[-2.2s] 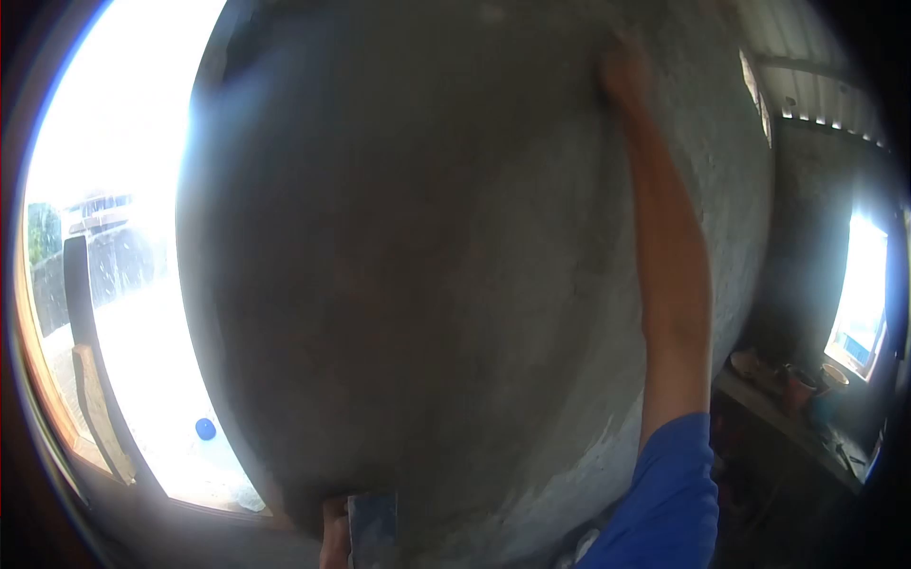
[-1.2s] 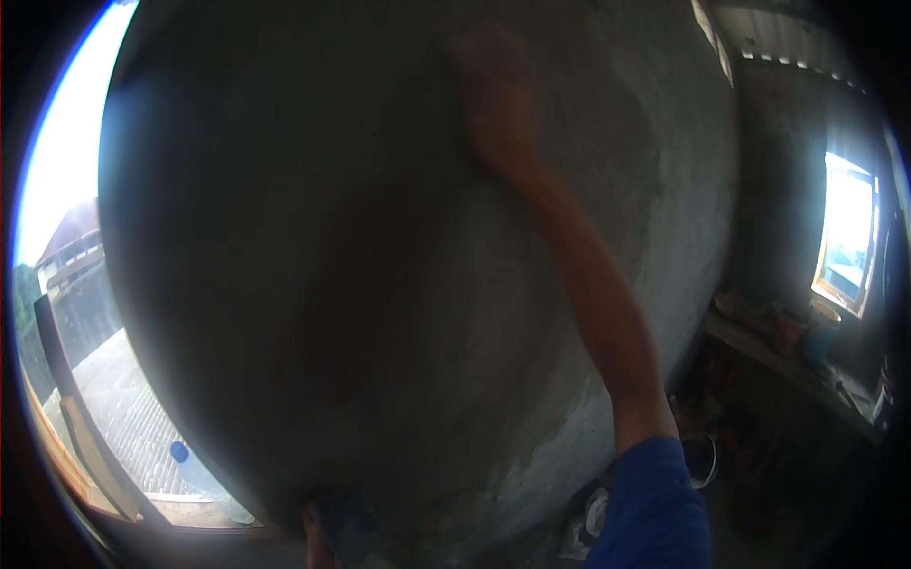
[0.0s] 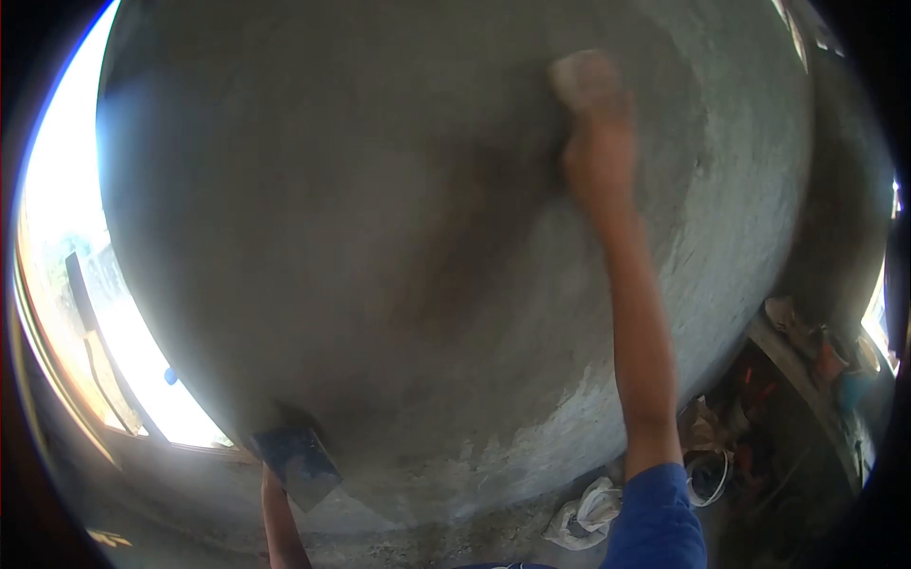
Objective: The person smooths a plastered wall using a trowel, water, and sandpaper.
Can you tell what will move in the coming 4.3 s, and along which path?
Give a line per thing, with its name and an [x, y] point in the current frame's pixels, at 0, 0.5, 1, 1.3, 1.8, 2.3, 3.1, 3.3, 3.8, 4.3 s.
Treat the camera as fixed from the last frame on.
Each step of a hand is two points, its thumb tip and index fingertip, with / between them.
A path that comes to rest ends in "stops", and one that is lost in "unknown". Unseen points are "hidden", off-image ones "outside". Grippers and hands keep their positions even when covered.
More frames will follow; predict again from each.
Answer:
steel plastering trowel: [299, 464] [304, 464] [308, 465] [307, 467] [367, 501] [453, 503] [538, 511] [549, 506] [565, 516] [558, 521]
folded brown sandpaper: [578, 78] [516, 162] [510, 174] [526, 74] [471, 439] [503, 477] [598, 471] [595, 467] [607, 473] [601, 476]
left hand: [355, 423]/[355, 407] [342, 452]/[344, 436] [339, 433]/[341, 416] [334, 417]/[336, 399] [353, 466]/[377, 451] [453, 481]/[465, 470] [550, 483]/[541, 490] [563, 479]/[557, 483] [578, 496]/[578, 483] [577, 498]/[580, 482]
right hand: [553, 134]/[543, 79] [554, 149]/[554, 140] [469, 193]/[515, 145] [511, 99]/[547, 47] [490, 464]/[494, 408] [530, 498]/[530, 454] [607, 481]/[603, 459] [609, 486]/[594, 462] [612, 494]/[615, 460] [625, 482]/[605, 460]

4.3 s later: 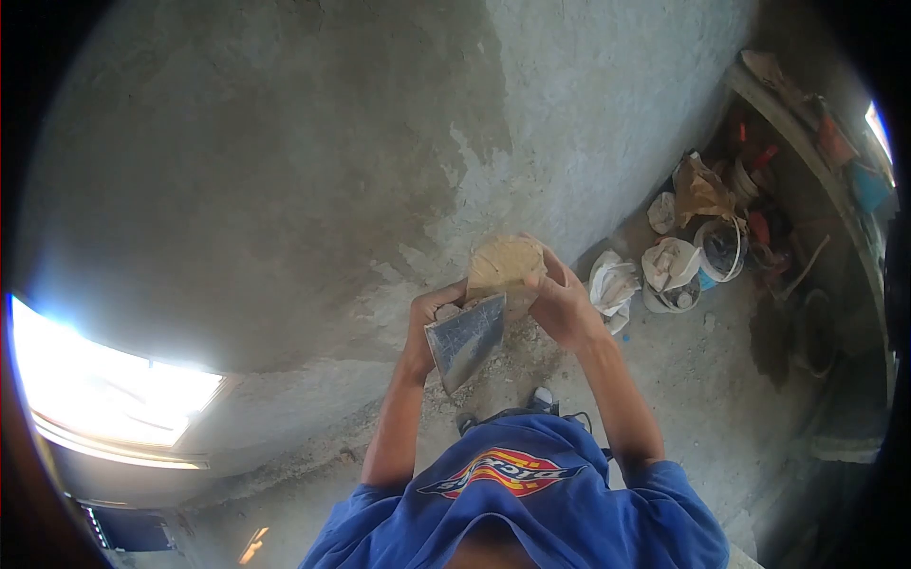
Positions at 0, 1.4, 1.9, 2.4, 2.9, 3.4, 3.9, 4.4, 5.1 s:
steel plastering trowel: [465, 341] [404, 361] [396, 364] [408, 355] [431, 357] [357, 380] [291, 418] [236, 421] [237, 381]
folded brown sandpaper: [505, 270] [515, 281] [506, 305] [488, 301] [490, 300] [415, 318] [278, 390] [213, 177] [144, 93]
left hand: [481, 307]/[484, 283] [414, 297]/[480, 312] [409, 307]/[464, 312] [434, 309]/[456, 288] [440, 326]/[451, 298] [352, 346]/[351, 329] [283, 395]/[290, 380] [230, 401]/[233, 381] [229, 351]/[231, 338]
right hand: [528, 278]/[514, 246] [505, 297]/[504, 274] [498, 317]/[487, 298] [523, 284]/[504, 252] [500, 303]/[495, 292] [418, 320]/[422, 317] [274, 398]/[276, 382] [214, 193]/[206, 158] [157, 159]/[160, 98]

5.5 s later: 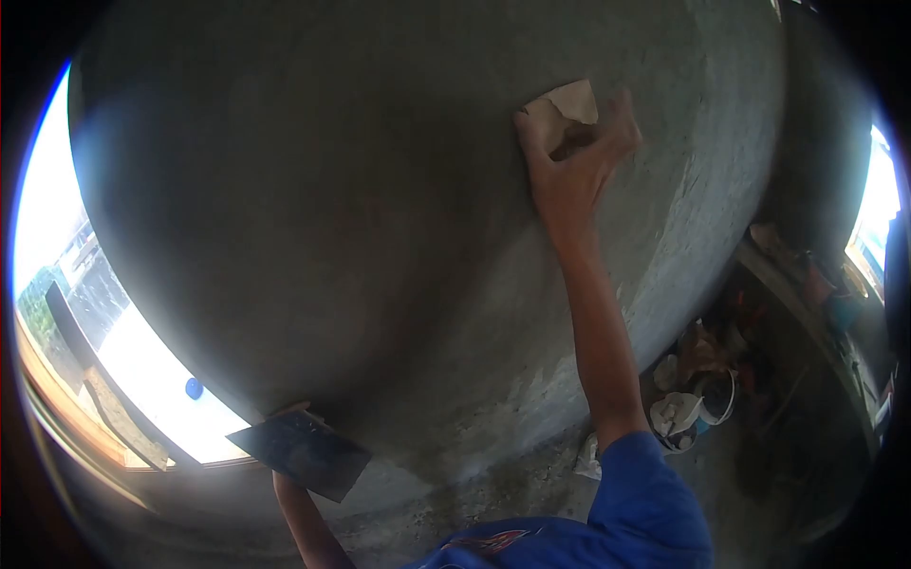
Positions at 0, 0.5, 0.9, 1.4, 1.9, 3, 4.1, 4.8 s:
steel plastering trowel: [302, 454] [302, 451] [303, 454] [302, 456] [303, 452] [249, 503] [206, 451] [223, 505]
folded brown sandpaper: [561, 115] [589, 44] outside [497, 11] [553, 37] hidden [220, 444] [205, 445]
left hand: [297, 418]/[302, 403] [301, 419]/[305, 403] [312, 421]/[311, 406] [312, 422]/[310, 407] [296, 422]/[301, 407] [237, 477]/[232, 467] [199, 439]/[201, 433] [211, 484]/[217, 483]
right hand: [520, 120]/[587, 98] [548, 46]/[613, 29] outside outside [538, 71]/[556, 27] [337, 492]/[337, 468] [249, 469]/[228, 449] [237, 477]/[220, 453]

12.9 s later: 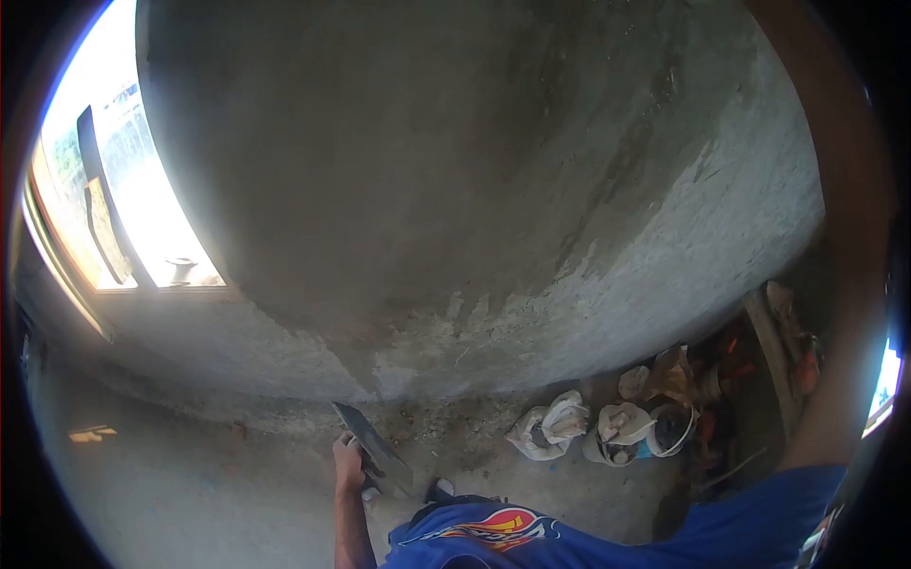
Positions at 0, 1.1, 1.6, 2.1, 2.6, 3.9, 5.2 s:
steel plastering trowel: hidden hidden [385, 446] [376, 452] [461, 474] [379, 484] [476, 375]
clear plastic bottle with blue cap: hidden hidden hidden [676, 75] [536, 385] [336, 425] [411, 314]

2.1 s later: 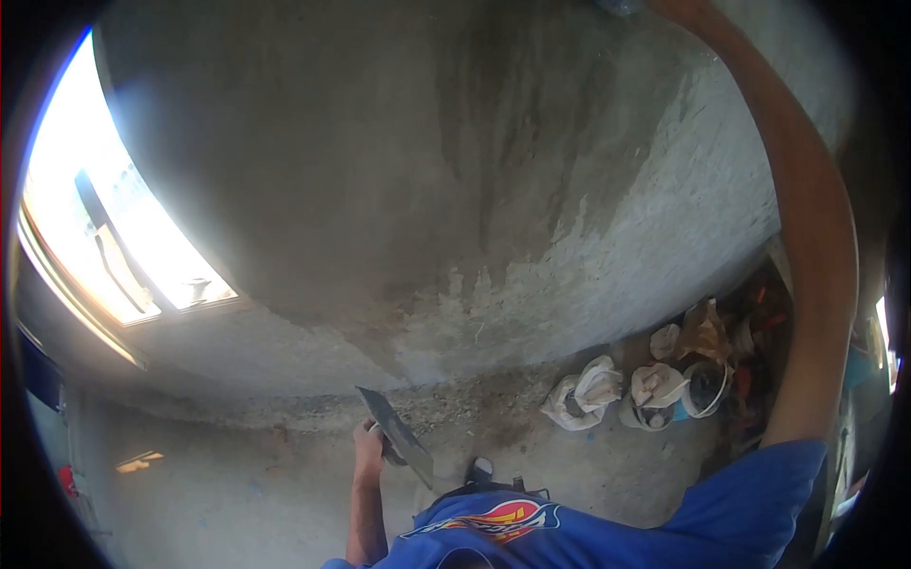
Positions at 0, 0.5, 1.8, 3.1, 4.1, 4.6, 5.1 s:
steel plastering trowel: [396, 435] [469, 450] [391, 464] [467, 348] [475, 125] [441, 139] [496, 116]
clear plastic bottle with blue cap: [621, 6] [543, 353] [344, 410] [393, 294] [313, 275] [250, 214] [255, 217]
left hand: [382, 423]/[386, 419] [478, 436]/[486, 404] [381, 450]/[372, 415] [461, 333]/[436, 306] [321, 293]/[314, 284] [248, 229]/[252, 221] [252, 233]/[260, 229]
right hand: outside [564, 345]/[549, 336] [393, 464]/[402, 447] [497, 369]/[484, 356] [478, 136]/[492, 109] [451, 144]/[459, 116] [527, 112]/[524, 88]

